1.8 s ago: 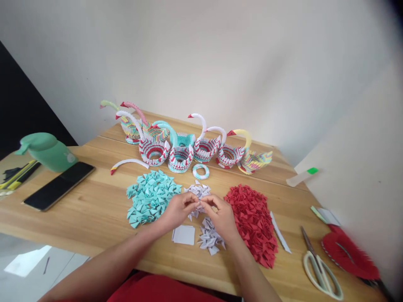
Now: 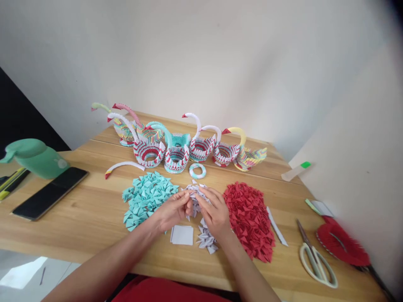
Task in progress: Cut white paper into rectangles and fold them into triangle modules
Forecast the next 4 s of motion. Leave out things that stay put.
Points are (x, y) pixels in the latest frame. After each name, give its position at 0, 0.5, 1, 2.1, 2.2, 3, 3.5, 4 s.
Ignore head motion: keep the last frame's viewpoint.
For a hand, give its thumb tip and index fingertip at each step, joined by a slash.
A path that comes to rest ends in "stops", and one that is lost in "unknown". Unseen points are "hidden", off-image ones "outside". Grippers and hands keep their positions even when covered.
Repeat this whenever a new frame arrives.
left hand: (191, 194)/(194, 198) (198, 201)/(198, 199) (194, 199)/(192, 208) (194, 200)/(193, 209) (194, 200)/(192, 211) (193, 200)/(195, 207) (194, 201)/(196, 209) (199, 202)/(196, 207)
right hand: (204, 203)/(195, 195) (202, 203)/(194, 203) (205, 201)/(195, 202) (203, 202)/(195, 202) (203, 202)/(195, 203) (201, 199)/(202, 202) (201, 199)/(203, 198) (201, 201)/(201, 192)

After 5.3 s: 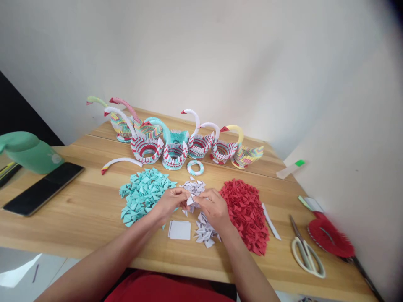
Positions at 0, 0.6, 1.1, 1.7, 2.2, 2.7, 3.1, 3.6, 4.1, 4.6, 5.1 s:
right hand: (201, 199)/(191, 200) (202, 197)/(195, 189) (197, 197)/(196, 203) (197, 198)/(196, 203) (202, 193)/(202, 199) (197, 196)/(198, 201) (199, 194)/(199, 200) (198, 194)/(200, 201) (198, 195)/(200, 200) (199, 196)/(201, 200) (198, 195)/(200, 197)

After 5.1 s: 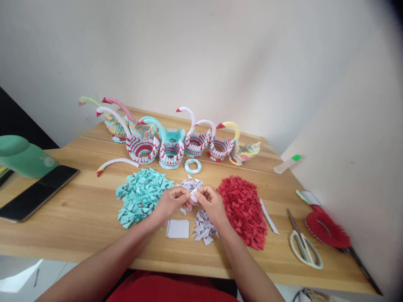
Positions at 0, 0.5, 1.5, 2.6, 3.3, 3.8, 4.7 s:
right hand: (195, 193)/(197, 195) (205, 186)/(202, 197) (196, 193)/(194, 198) (192, 196)/(195, 201) (197, 198)/(189, 201) (197, 196)/(195, 198) (195, 195)/(193, 195)

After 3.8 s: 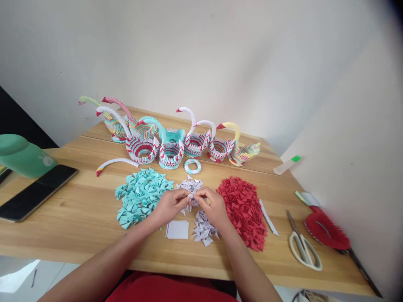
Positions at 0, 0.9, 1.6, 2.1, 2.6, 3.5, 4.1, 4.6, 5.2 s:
right hand: (196, 196)/(194, 199) (194, 196)/(192, 195) (195, 196)/(197, 202) (198, 193)/(202, 204) (197, 194)/(202, 205) (196, 194)/(198, 203) (198, 193)/(195, 200) stops

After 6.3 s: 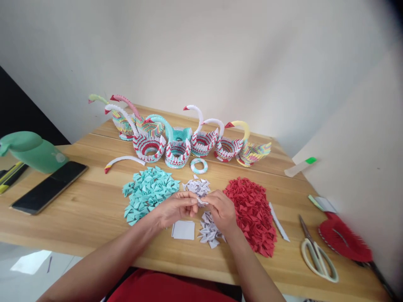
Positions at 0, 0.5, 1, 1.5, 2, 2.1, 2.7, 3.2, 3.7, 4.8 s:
small folded white paper piece: (201, 200) (201, 201) (201, 202) (200, 199) (201, 197) (201, 197) (200, 193) (209, 193) (207, 190) (206, 194)
left hand: (198, 201)/(198, 202) (199, 201)/(198, 202) (199, 201)/(197, 202) (198, 199)/(196, 203) (201, 200)/(199, 203) (201, 200)/(198, 204) (197, 195)/(193, 202) (207, 194)/(202, 200) (207, 192)/(204, 197) (209, 195)/(201, 202)
right hand: (206, 201)/(200, 201) (206, 201)/(199, 201) (206, 201)/(198, 201) (204, 199)/(200, 201) (204, 198)/(202, 201) (204, 197)/(202, 201) (207, 193)/(204, 199) (217, 189)/(210, 196) (212, 191)/(208, 190) (211, 197)/(206, 198)

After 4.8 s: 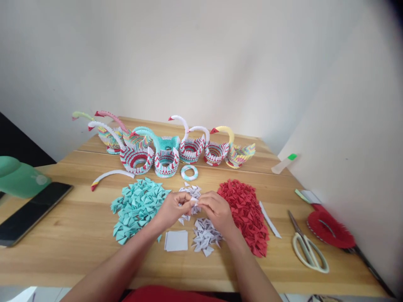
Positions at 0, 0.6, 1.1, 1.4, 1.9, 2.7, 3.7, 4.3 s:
right hand: (200, 203)/(195, 205) (199, 203)/(198, 206) (199, 202)/(201, 200) (200, 202)/(200, 199) (204, 203)/(197, 204) (203, 201)/(199, 205) (202, 201)/(199, 198) (202, 200)/(199, 195)

